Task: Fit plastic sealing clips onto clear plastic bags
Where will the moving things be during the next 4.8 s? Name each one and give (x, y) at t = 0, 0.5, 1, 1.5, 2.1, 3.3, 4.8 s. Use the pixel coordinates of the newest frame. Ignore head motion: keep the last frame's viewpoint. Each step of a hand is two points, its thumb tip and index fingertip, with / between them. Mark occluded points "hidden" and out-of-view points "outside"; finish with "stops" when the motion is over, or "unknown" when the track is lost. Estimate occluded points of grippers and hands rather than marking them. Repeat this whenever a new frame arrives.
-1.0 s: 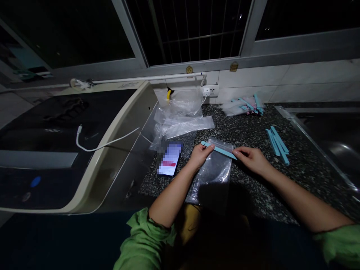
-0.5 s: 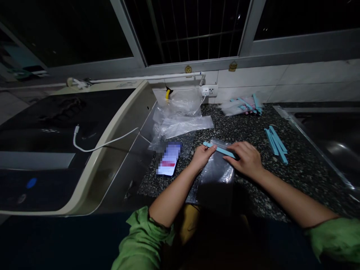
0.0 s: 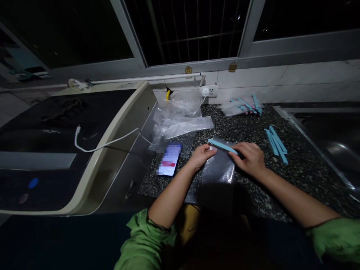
left hand: (220, 151)/(217, 150) (212, 148)/(213, 148) (213, 140)/(212, 150) (213, 141)/(211, 149) (213, 140)/(211, 149) (208, 139)/(208, 148) unknown
right hand: (230, 152)/(231, 150) (231, 153)/(228, 149) (231, 154)/(226, 150) (232, 153)/(227, 150) (232, 152)/(228, 149) (242, 145)/(240, 142) (238, 144)/(237, 140)

